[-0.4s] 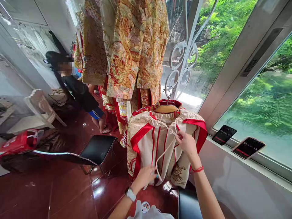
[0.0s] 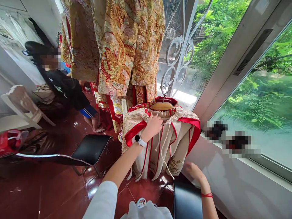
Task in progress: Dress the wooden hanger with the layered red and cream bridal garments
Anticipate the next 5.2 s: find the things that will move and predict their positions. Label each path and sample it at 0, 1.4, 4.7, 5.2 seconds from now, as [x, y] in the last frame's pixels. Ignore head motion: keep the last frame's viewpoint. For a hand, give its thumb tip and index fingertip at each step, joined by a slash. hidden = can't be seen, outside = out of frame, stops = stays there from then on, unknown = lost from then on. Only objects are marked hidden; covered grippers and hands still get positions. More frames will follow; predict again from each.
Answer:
cream skirt with red trim: [159, 139] [157, 140] [193, 196] [193, 196]
light wooden hanger: [162, 106] [162, 106] [205, 166] hidden
red embroidered jacket: [166, 100] [166, 100] [166, 100] [161, 126]
left hand: [162, 124]/[162, 124] [150, 120]/[148, 113] [178, 151]/[178, 153] [161, 118]/[162, 114]
right hand: [179, 165]/[180, 168] [175, 123]/[188, 118] [208, 185]/[206, 180] unknown

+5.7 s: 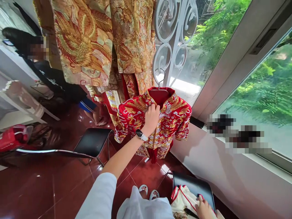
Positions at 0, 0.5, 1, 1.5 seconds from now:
left hand: [156, 111]/[159, 109] [158, 115]/[161, 114] [160, 115]/[157, 114] [156, 127]/[157, 129]

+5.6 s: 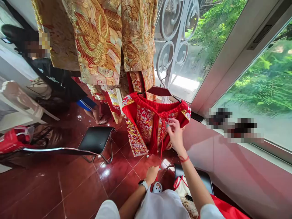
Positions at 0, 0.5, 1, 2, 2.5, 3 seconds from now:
red embroidered skirt: [154, 125] [156, 127] [160, 124] [156, 126] [154, 139] [151, 175]
left hand: [160, 169]/[160, 172] [156, 112]/[158, 108] [153, 115]/[155, 108] [141, 105]/[137, 99] [127, 121]/[131, 117] unknown
right hand: [168, 127]/[168, 122] [159, 124]/[158, 117] [155, 134]/[152, 136] [176, 108]/[188, 103] [181, 121]/[182, 126] [172, 159]/[172, 160]

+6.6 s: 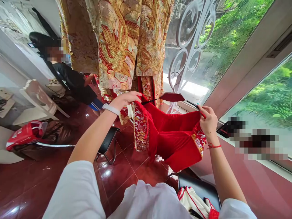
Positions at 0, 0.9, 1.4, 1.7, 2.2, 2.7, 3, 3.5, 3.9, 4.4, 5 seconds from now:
red embroidered skirt: [168, 135] [168, 139] [168, 134] [164, 133] [162, 134] [161, 130] [163, 127] [160, 129] [162, 129] [163, 132] [161, 135]
left hand: [142, 103]/[144, 98] [145, 104]/[152, 100] [149, 105]/[155, 101] [149, 105]/[153, 101] [147, 105]/[152, 98] [148, 103]/[153, 96] [152, 113]/[152, 106] [156, 152]/[158, 147] [157, 156]/[160, 157] [156, 160]/[160, 159] [158, 153]/[159, 148]
right hand: [202, 116]/[196, 105] [213, 124]/[221, 121] [205, 100]/[205, 88] [189, 121]/[190, 106] [188, 109]/[192, 106] [190, 113]/[190, 103] [164, 136]/[162, 130] [158, 148]/[159, 148] [159, 155]/[162, 156] [158, 160]/[163, 163] [160, 150]/[163, 155]

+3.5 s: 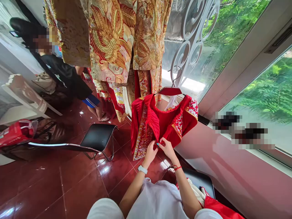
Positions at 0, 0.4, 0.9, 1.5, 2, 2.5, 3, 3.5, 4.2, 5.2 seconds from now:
red embroidered skirt: [160, 125] [162, 125] [163, 128] [162, 130] [162, 129] [163, 129] [162, 130] [164, 127] [163, 128] [164, 126]
left hand: [156, 148]/[158, 143] [158, 151]/[161, 152] [157, 155]/[161, 154] [159, 149]/[160, 143] [161, 145]/[164, 144] [159, 142]/[162, 144] [139, 122]/[142, 122] [140, 102]/[140, 105] [135, 123]/[134, 115] [169, 127]/[168, 128]
right hand: [158, 143]/[160, 144] [160, 150]/[163, 151] [160, 154]/[164, 158] [162, 145]/[165, 150] [169, 130]/[170, 135] [168, 118]/[170, 123] [186, 116]/[187, 113] [198, 112]/[194, 99] [195, 117]/[193, 100] [195, 119]/[197, 103]

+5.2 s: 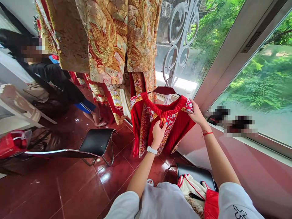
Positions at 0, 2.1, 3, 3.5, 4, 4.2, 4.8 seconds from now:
left hand: [165, 124]/[164, 125] [169, 148]/[166, 162] [167, 123]/[164, 130] [166, 125]/[163, 133] [163, 117]/[160, 122] [162, 119]/[158, 124] [163, 120]/[158, 127]
right hand: [188, 114]/[188, 100] [156, 104]/[158, 102] [157, 110]/[161, 111] [156, 107]/[161, 108] [155, 107]/[159, 110] [159, 110]/[157, 116] [162, 116]/[155, 116]

